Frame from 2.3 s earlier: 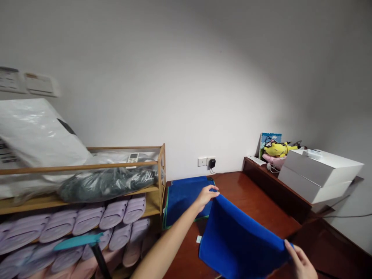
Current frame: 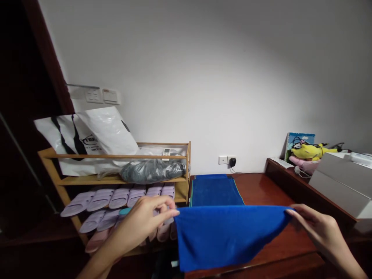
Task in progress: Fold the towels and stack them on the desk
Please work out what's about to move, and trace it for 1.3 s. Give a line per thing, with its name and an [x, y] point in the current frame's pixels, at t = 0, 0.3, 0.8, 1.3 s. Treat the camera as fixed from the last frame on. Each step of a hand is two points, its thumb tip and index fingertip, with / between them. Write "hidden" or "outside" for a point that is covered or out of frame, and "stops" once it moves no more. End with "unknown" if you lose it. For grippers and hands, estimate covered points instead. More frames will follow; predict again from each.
bright blue towel: [224, 235] [225, 248] [219, 236] [216, 223]
left hand: [180, 210]/[172, 217] [175, 224]/[167, 231] [195, 199]/[190, 202] [197, 195]/[195, 194]
right hand: [288, 216]/[287, 214] [288, 226]/[288, 224] [248, 198]/[250, 203] [237, 195]/[237, 199]

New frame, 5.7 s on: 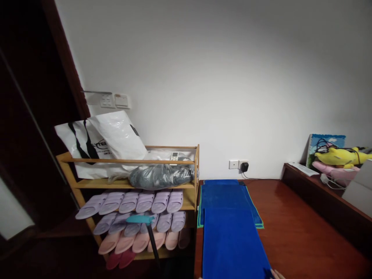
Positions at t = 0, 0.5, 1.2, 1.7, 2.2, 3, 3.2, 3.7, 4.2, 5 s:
bright blue towel: [232, 246] [232, 246] [232, 246] [232, 246] [229, 243] [235, 272] [233, 268] [235, 263] [237, 249] [231, 217]
stack of blue towels with green trim: [227, 199] [227, 199] [227, 199] [227, 199] [229, 200] [239, 233] [239, 237] stops

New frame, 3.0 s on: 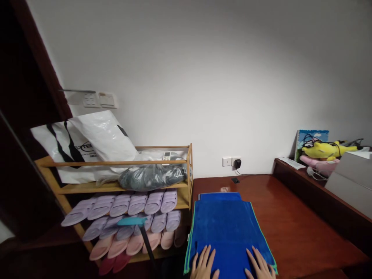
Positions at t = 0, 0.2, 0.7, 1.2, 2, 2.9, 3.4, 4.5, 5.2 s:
bright blue towel: [228, 265] [227, 262] [228, 257] [230, 244] [224, 213] [223, 221] [223, 221] [233, 254] [234, 264]
stack of blue towels with green trim: [227, 228] [222, 231] [222, 231] [222, 231] [222, 231] [222, 231] [222, 231] [229, 232] [274, 274]
left hand: [213, 269]/[215, 249] [203, 248]/[206, 236] [203, 247]/[198, 241] [201, 216]/[198, 217] [203, 185]/[202, 186] [216, 211]/[216, 202] [213, 221]/[212, 209] [211, 234]/[212, 221] [211, 268]/[214, 248]
right hand: [247, 266]/[247, 250] [255, 254]/[252, 239] [257, 251]/[259, 246] [260, 221]/[266, 229] [245, 187]/[246, 190] [221, 211]/[221, 203] [237, 219]/[240, 210] [256, 242]/[260, 231] outside

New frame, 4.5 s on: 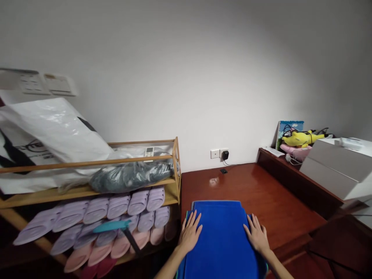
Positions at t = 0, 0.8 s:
bright blue towel: [223, 241] [223, 250]
stack of blue towels with green trim: [221, 232] [253, 246]
left hand: [201, 226]/[201, 214] [202, 258]/[205, 239]
right hand: [243, 227]/[247, 216] [261, 273]/[255, 265]

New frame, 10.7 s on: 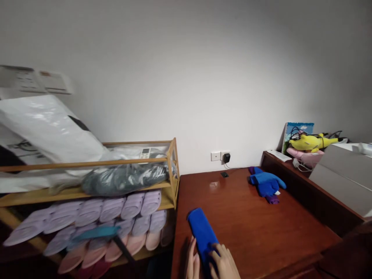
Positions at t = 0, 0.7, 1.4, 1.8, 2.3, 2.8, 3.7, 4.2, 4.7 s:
long blue towel: [203, 236] [212, 258] [212, 245] [218, 255] [227, 250] [228, 253] [226, 254] [227, 255] [228, 241]
left hand: [196, 257]/[195, 240] [212, 258]/[206, 245] [217, 267]/[218, 249] [186, 277]/[191, 252] [219, 274]/[220, 250] outside/[182, 257] outside/[180, 253] [201, 258]/[199, 238] [200, 256]/[198, 236]
right hand: [211, 269]/[206, 257] [220, 257]/[215, 261] [216, 265]/[217, 247] [240, 268]/[239, 248] [229, 261]/[231, 241] [255, 256]/[256, 237] [254, 252]/[255, 233] [233, 244]/[233, 229] [265, 226]/[262, 218]

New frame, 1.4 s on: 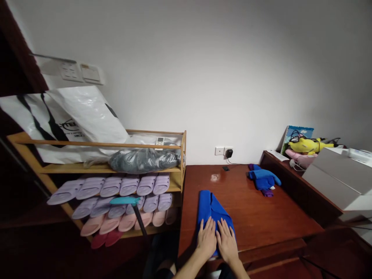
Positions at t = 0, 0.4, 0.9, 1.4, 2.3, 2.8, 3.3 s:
long blue towel: [213, 219] [218, 226] [225, 224] [225, 226] [223, 227] [225, 228] [226, 219]
left hand: [217, 233]/[218, 222] [192, 237]/[196, 222] [218, 238]/[219, 223] [182, 237]/[189, 224] [178, 241]/[187, 222] [204, 227]/[203, 213] [203, 225]/[202, 212]
right hand: [216, 232]/[217, 221] [235, 238]/[234, 225] [226, 232]/[228, 219] [248, 231]/[249, 218] [247, 229]/[249, 216] [230, 221]/[230, 211] [258, 212]/[256, 206]

